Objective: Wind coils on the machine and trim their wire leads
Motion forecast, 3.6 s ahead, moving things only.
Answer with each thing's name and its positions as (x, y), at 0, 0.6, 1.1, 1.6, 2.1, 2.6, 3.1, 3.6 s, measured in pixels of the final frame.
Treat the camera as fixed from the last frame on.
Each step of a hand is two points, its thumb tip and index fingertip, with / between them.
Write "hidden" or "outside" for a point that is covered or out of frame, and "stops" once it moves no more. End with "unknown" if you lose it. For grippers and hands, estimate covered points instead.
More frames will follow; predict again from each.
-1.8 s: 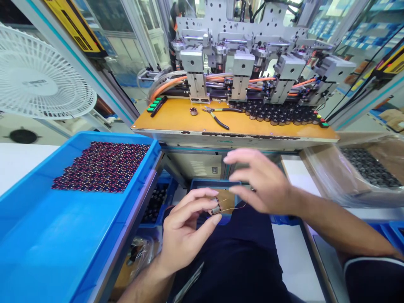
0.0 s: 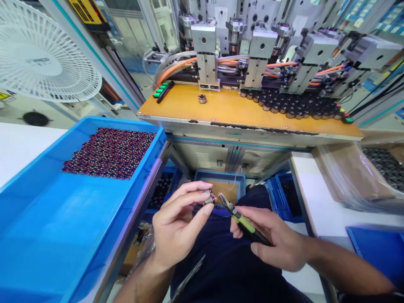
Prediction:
copper-wound metal stator: (210, 198) (211, 198) (209, 199) (213, 200) (213, 200) (201, 199) (194, 192) (187, 207)
green and black cutting pliers: (240, 219) (241, 220) (246, 212) (243, 221) (240, 219) (241, 205) (245, 203) (227, 95)
left hand: (209, 206)/(210, 197) (210, 206)/(213, 197) (209, 208)/(194, 198) (209, 213)/(188, 198) (209, 213)/(191, 195) (200, 209)/(187, 180) (187, 196)/(192, 176) (178, 213)/(180, 197)
right hand: (254, 249)/(230, 210) (252, 246)/(229, 218) (257, 239)/(239, 207) (261, 247)/(235, 210) (257, 248)/(229, 210) (252, 230)/(236, 198) (253, 227)/(239, 201) (234, 111)/(237, 102)

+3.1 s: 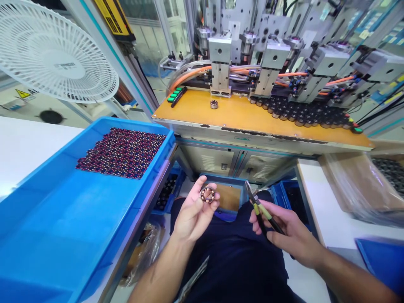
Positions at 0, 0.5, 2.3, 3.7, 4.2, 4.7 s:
copper-wound metal stator: (208, 194) (202, 207) hidden (72, 171) stops
copper-wound metal stator: (214, 104) (214, 104) (214, 104) (192, 150) (204, 215) (191, 207)
green and black cutting pliers: (258, 208) (243, 106) (240, 107) (237, 103) (239, 110) (239, 110)
left hand: (203, 198)/(205, 179) (194, 214)/(194, 199) unknown
right hand: (264, 232)/(250, 206) (245, 117)/(248, 109) (237, 112)/(241, 111) (237, 108)/(236, 105) unknown

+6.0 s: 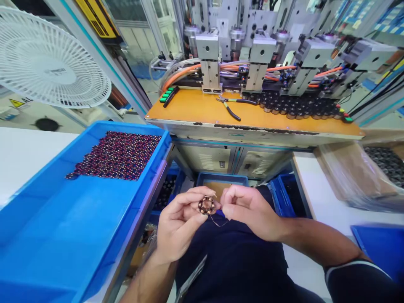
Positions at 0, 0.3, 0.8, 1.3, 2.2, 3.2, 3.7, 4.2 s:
copper-wound metal stator: (207, 205) (213, 207) (213, 210) (221, 217) (217, 222) (217, 226) (218, 218) (219, 201)
left hand: (206, 215)/(201, 196) (217, 220)/(215, 198) (217, 217)/(214, 202) (226, 229)/(225, 207) (223, 239)/(218, 212) (216, 252)/(222, 220) (229, 232)/(223, 206) (216, 216)/(215, 199)
right hand: (221, 207)/(228, 210) (220, 205)/(228, 207) (223, 209)/(233, 210) (210, 203)/(218, 205) (226, 217)/(232, 226) (228, 230)/(226, 227) (228, 213)/(226, 215) (230, 202)/(228, 207)

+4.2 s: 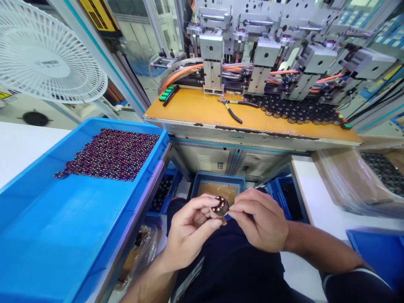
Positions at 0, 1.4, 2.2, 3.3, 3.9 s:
copper-wound metal stator: (220, 206) (218, 223) (220, 224) (227, 220) (222, 209)
left hand: (219, 224)/(217, 205) (212, 233)/(222, 219) (219, 236)/(223, 221) (228, 232)/(212, 229) (225, 223)/(218, 214)
right hand: (233, 209)/(231, 214) (228, 223)/(227, 228) (235, 222)/(230, 230) (243, 207)/(243, 219) (224, 229)/(233, 223)

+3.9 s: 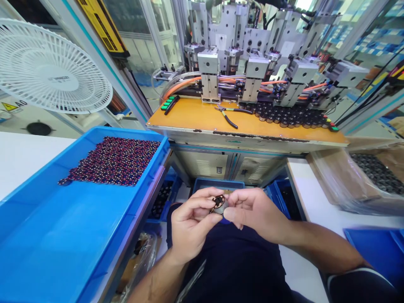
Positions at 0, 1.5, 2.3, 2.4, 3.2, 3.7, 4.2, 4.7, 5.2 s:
copper-wound metal stator: (219, 204) (222, 194) (219, 202) (220, 202) (223, 208) (224, 204) (208, 198) (184, 199) (188, 194)
green and black cutting pliers: (229, 114) (229, 114) (229, 114) (229, 114) (229, 114) (229, 114) (229, 114) (224, 111) (246, 163)
left hand: (222, 217)/(215, 207) (221, 203)/(227, 189) (221, 210)/(222, 201) (221, 209)/(223, 200) (225, 217)/(225, 204) (225, 213)/(227, 199) (207, 205)/(209, 197) (183, 209)/(181, 201) (187, 203)/(185, 194)
right hand: (220, 220)/(230, 217) (247, 204)/(260, 193) (237, 195)/(232, 200) (238, 195)/(233, 201) (241, 197)/(236, 203) (241, 205)/(233, 203) (243, 182)/(238, 179) (219, 121)/(228, 114) (247, 173)/(237, 155)

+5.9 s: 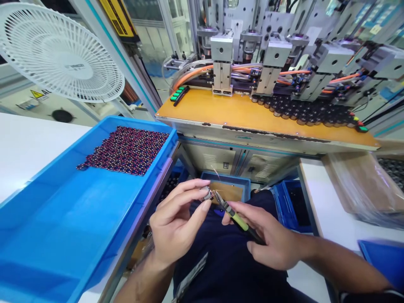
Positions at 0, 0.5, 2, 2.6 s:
copper-wound metal stator: (208, 194) (206, 193) (216, 198) (215, 196)
green and black cutting pliers: (236, 217) (238, 216) (245, 218) (244, 216)
left hand: (207, 202)/(208, 194) (207, 202)/(208, 193) (213, 210)/(198, 200) (212, 209)/(200, 199)
right hand: (250, 246)/(226, 205) (250, 246)/(228, 205) (263, 245)/(236, 205) (262, 245)/(235, 204)

